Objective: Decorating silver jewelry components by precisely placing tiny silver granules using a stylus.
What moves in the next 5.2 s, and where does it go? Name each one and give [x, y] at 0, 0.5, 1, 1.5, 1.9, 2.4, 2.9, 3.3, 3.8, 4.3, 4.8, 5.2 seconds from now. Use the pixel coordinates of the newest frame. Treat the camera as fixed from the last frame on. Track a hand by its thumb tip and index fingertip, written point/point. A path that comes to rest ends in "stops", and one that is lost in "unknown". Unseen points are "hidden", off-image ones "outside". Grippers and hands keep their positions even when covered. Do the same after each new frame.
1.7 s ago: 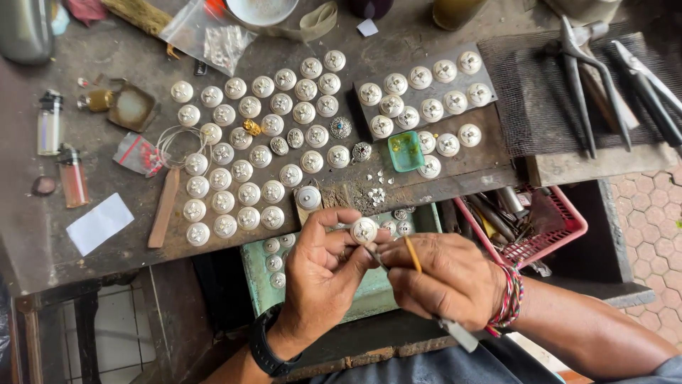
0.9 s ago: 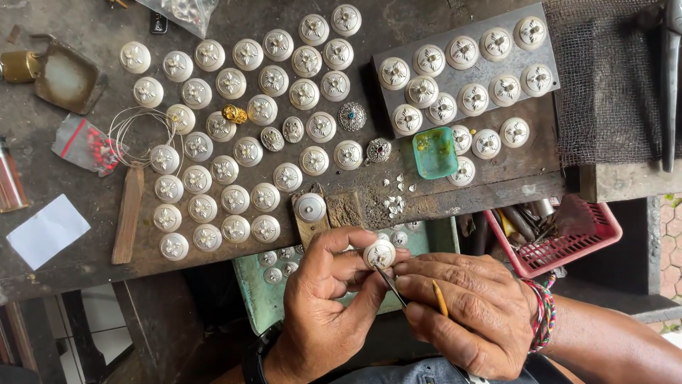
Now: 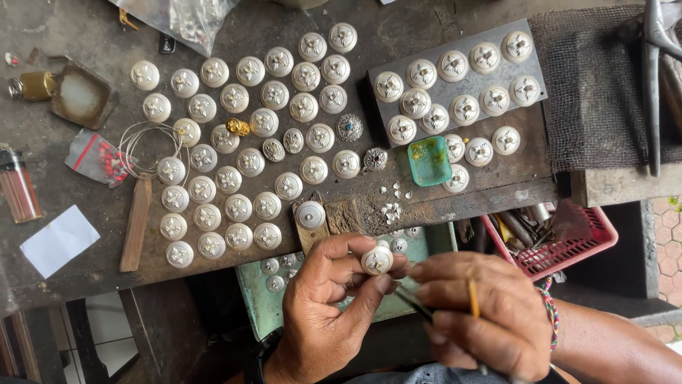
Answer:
dark metal tweezers: [442, 325] [468, 283] [537, 282] [457, 291] [451, 287] [456, 280] [460, 281] [522, 282] [484, 266] [475, 280] stops
thin wooden-handled brush stylus: [476, 325] [486, 268] [526, 261] [469, 267] [466, 265] [472, 259] [474, 259] [519, 258] [511, 262] [485, 266] [481, 262] [481, 262]
left hand: [389, 279]/[373, 248] [395, 287]/[379, 251] [395, 288]/[379, 251] [395, 288]/[382, 252] [392, 289]/[381, 250] [393, 288]/[380, 249] [388, 285]/[379, 246] [385, 283]/[375, 246] [379, 276]/[369, 241] [378, 272]/[368, 237] stops
right hand: [439, 342]/[440, 317] [455, 273]/[451, 262] [498, 283]/[481, 256] [420, 292]/[428, 259] [415, 289]/[425, 260] [421, 278]/[437, 253] [425, 276]/[439, 248] [489, 270]/[468, 242] [463, 276]/[480, 250] [444, 281]/[450, 285] stops

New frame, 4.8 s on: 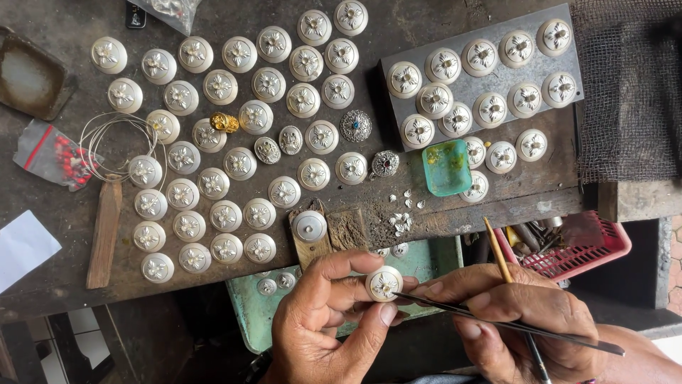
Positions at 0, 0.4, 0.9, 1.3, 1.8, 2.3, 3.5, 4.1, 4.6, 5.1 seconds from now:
round silver dome ornament: [384, 284] [383, 282] [383, 282] [387, 283] [390, 283] [390, 284] [389, 294] [394, 294] stops
dark metal tweezers: [507, 323] [506, 322] [507, 322] [507, 335] [508, 337] [510, 335] [549, 340] [525, 343] [510, 339] [508, 338]
thin wooden-handled brush stylus: [518, 305] [517, 304] [518, 303] [523, 311] [522, 313] [526, 311] [562, 322] [536, 323] [519, 321] [518, 319]
left hand: [395, 304]/[379, 262] [395, 304]/[379, 262] [394, 302]/[379, 262] [394, 302]/[381, 265] [401, 302]/[385, 267] [400, 303]/[384, 265] [400, 318]/[393, 268] [401, 315]/[400, 270] stops
right hand: [471, 325]/[479, 322] [469, 322]/[477, 322] [470, 324]/[480, 322] [469, 329]/[475, 335] [477, 340]/[481, 332] [473, 325]/[479, 333] [510, 333]/[520, 322] [484, 343]/[495, 341] [471, 339]/[472, 329] [470, 340]/[472, 326]

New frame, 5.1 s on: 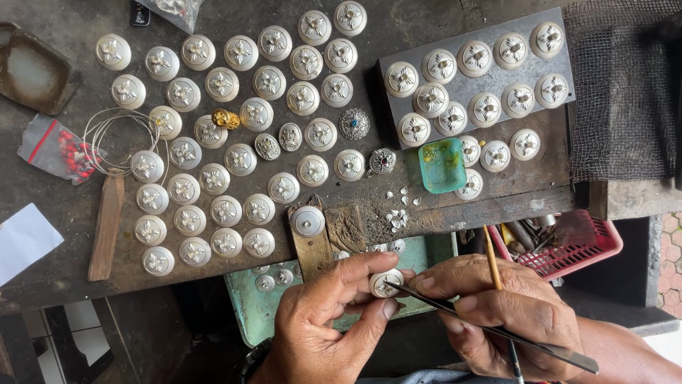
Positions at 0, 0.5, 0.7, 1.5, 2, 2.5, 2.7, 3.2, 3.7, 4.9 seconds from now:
dark metal tweezers: [493, 325] [496, 324] [496, 324] [500, 326] [496, 330] [491, 340] [491, 339] [490, 338] [500, 327] [498, 325]

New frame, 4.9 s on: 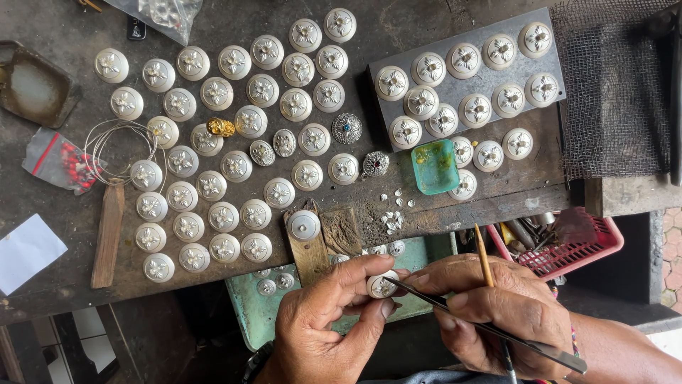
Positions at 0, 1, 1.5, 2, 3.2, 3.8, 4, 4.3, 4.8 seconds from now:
round silver dome ornament: [383, 284] [392, 316] [395, 329] [392, 308] [386, 297] stops
dark metal tweezers: [486, 323] [612, 308] [584, 356] [516, 365] [489, 347] [486, 343] [488, 347] [495, 346] [499, 339]
thin wooden-handled brush stylus: [496, 305] [616, 309] [606, 363] [523, 361] [495, 343] [494, 339] [496, 343] [502, 342] [504, 333]
left hand: [387, 303]/[389, 261] [402, 343]/[398, 292] [407, 354]/[398, 310] [408, 329]/[393, 287] [399, 316]/[391, 279] [398, 313]/[391, 278] [398, 314]/[391, 277] [399, 314]/[391, 278] [400, 317]/[394, 283]
right hand: [450, 323]/[451, 314] [573, 302]/[581, 283] [525, 351]/[572, 347] [471, 362]/[499, 347] [439, 349]/[461, 326] [438, 343]/[463, 323] [440, 348]/[464, 324] [447, 346]/[471, 322] [447, 338]/[475, 317]

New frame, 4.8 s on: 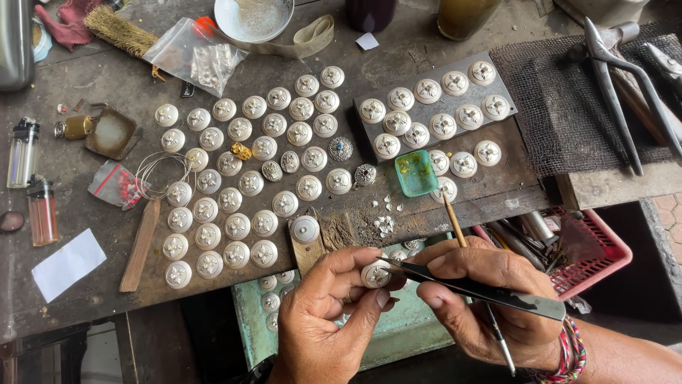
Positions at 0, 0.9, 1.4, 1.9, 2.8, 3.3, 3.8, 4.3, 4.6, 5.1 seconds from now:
round silver dome ornament: [375, 274] [376, 274] [375, 274] [376, 273] [377, 274] [381, 283] [372, 279] [370, 264] [371, 258] [396, 211]
dark metal tweezers: [472, 287] [467, 286] [466, 285] [468, 286] [485, 291] [566, 278] [470, 292] [414, 294] [414, 289] [456, 246]
thin wooden-handled brush stylus: [476, 281] [474, 285] [473, 284] [474, 282] [488, 287] [552, 280] [480, 276] [433, 257] [434, 253] [477, 206]
left hand: [387, 290]/[379, 256] [388, 289]/[377, 256] [388, 290]/[377, 254] [388, 290]/[378, 255] [389, 292]/[377, 256] [392, 308]/[381, 265] [386, 304]/[372, 259] [372, 291]/[372, 246] [370, 292]/[371, 238] [361, 304]/[368, 260]
right hand: [427, 294]/[448, 269] [426, 293]/[445, 266] [424, 292]/[442, 265] [424, 295]/[443, 266] [438, 297]/[456, 273] [527, 286]/[506, 261] [427, 287]/[429, 257] [382, 286]/[388, 246] [383, 281]/[388, 242] [410, 241]/[441, 206]

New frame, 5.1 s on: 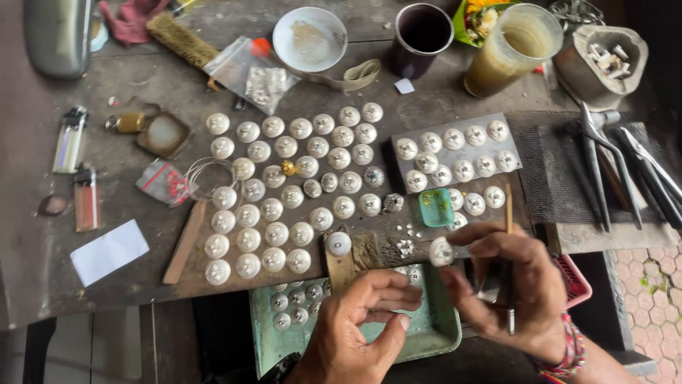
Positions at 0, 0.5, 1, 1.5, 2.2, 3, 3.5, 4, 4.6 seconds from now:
round silver dome ornament: [442, 252] [433, 304] [367, 314] hidden hidden hidden hidden hidden hidden
dark metal tweezers: [490, 286] [478, 341] [386, 337] [319, 294] [320, 284] [303, 288] [310, 300] [358, 292] [468, 275]
thin wooden-handled brush stylus: [509, 258] [493, 313] [398, 317] [341, 300] [343, 294] [327, 300] [336, 311] [402, 331] [495, 268]
left hand: [404, 321]/[412, 286] outside outside outside outside outside outside outside [415, 350]/[412, 363]
right hand: [450, 276]/[482, 255] [443, 326]/[459, 315] [384, 335]/[387, 318] [331, 296]/[328, 277] [350, 265]/[344, 249] [343, 291]/[331, 274] [341, 302]/[330, 289] [402, 339]/[401, 333] [471, 290]/[444, 279]

